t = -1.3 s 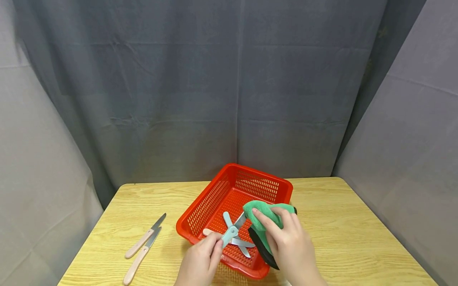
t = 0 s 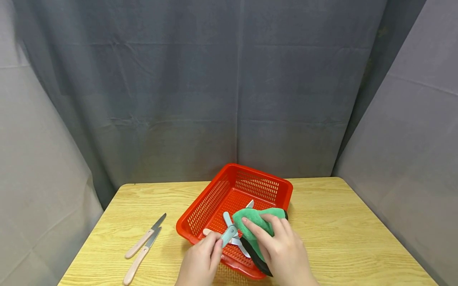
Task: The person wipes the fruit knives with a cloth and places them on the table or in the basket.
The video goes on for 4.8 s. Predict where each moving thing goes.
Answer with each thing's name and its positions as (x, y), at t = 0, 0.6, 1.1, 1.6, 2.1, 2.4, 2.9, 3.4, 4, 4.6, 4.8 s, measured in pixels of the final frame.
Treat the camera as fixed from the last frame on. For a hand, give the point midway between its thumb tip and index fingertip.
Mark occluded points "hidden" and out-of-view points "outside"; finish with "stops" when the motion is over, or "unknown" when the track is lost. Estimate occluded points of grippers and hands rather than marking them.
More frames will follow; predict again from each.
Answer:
green cloth with black edge: (258, 232) (271, 224) (282, 218) (266, 225) (263, 227) (273, 222) (277, 221) (280, 223) stops
light blue-handled fruit knife: (233, 228) (236, 229) (235, 227) (234, 227) (235, 227) (236, 228) (233, 225) (232, 218) (234, 217) (234, 224) (234, 227)
left hand: (231, 237) (232, 240) (230, 239) (229, 237) (230, 239) (231, 240) (227, 236) (226, 226) (230, 220) (232, 224) (232, 226)
right hand: (254, 225) (268, 217) (281, 210) (264, 223) (261, 225) (271, 217) (277, 214) (281, 215) (281, 216) (280, 216) (280, 220)

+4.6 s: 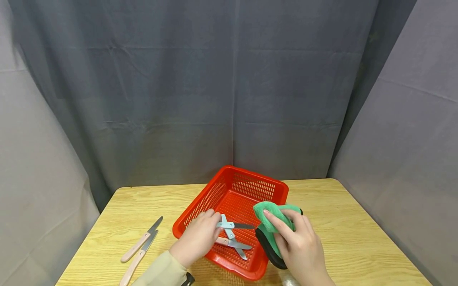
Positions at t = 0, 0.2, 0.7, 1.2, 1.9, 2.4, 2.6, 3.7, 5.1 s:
light blue-handled fruit knife: (230, 226) (230, 229) (229, 230) (227, 234) (220, 251) stops
pink-handled fruit knife: (140, 257) (140, 257) (140, 257) (140, 257) (140, 257) hidden hidden (141, 253) (167, 218)
left hand: (228, 226) (229, 228) (228, 230) (227, 230) (218, 218) (178, 217) (167, 225) (147, 257) (173, 224)

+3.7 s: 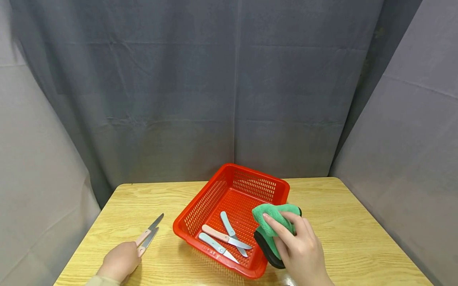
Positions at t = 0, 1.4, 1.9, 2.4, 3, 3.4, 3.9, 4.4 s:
green cloth with black edge: (273, 228) (272, 224) (267, 221) (257, 222) (249, 225) (251, 225) (256, 223) (262, 219)
pink-handled fruit knife: (142, 250) (167, 216) (192, 215) (211, 214) (221, 219) (223, 219) (223, 222) (224, 223)
left hand: (147, 254) (173, 222) (195, 219) (212, 220) (222, 223) (223, 225) stops
right hand: (276, 222) (274, 218) (268, 215) (257, 216) (247, 221) (248, 219) (255, 215) (260, 211)

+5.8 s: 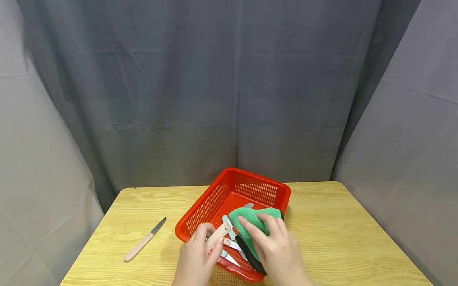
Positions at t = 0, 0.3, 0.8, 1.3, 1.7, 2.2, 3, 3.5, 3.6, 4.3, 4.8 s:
green cloth with black edge: (254, 231) (260, 228) (265, 223) (263, 226) (253, 233) (251, 235) (265, 225) (269, 223) (270, 222) (267, 225) (264, 226)
pink-handled fruit knife: (225, 228) (226, 229) (225, 228) (223, 228) (223, 228) (224, 229) (225, 230) (223, 226) (221, 223) (217, 223) (219, 220)
left hand: (226, 233) (226, 234) (225, 235) (223, 233) (223, 234) (224, 235) (224, 236) (222, 231) (221, 228) (220, 225) (223, 221)
right hand: (251, 224) (258, 219) (263, 216) (261, 218) (251, 226) (249, 230) (262, 217) (268, 214) (270, 213) unknown

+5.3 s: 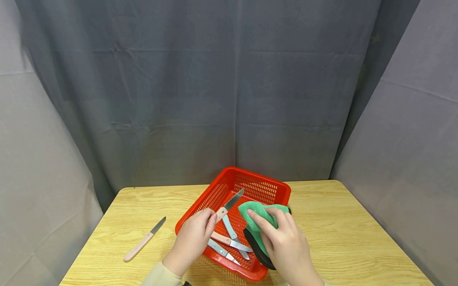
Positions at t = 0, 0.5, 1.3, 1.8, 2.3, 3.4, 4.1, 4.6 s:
green cloth with black edge: (263, 226) (257, 226) (261, 220) (269, 213) (255, 229) (264, 224) (257, 228) (258, 229)
pink-handled fruit knife: (221, 213) (224, 215) (224, 219) (225, 218) (225, 220) stops
left hand: (224, 217) (226, 218) (224, 222) (225, 222) (226, 223) (230, 228) stops
right hand: (261, 219) (253, 220) (257, 213) (265, 205) (253, 223) (260, 215) (254, 223) (255, 223)

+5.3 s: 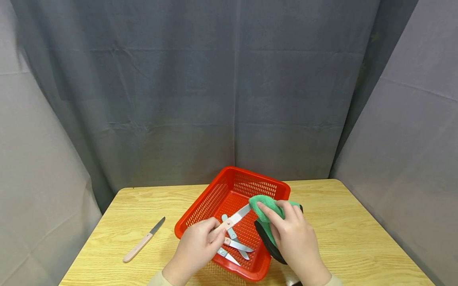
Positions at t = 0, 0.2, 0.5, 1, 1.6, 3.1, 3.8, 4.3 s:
green cloth with black edge: (273, 221) (273, 221) (271, 225) (274, 230) stops
pink-handled fruit knife: (228, 224) (228, 222) (224, 219) (222, 221) (221, 228) (224, 238) stops
left hand: (231, 231) (230, 229) (229, 228) (226, 225) (225, 230) (227, 225) (171, 216) (154, 240)
right hand: (270, 212) (269, 212) (268, 215) (273, 221) (275, 223) stops

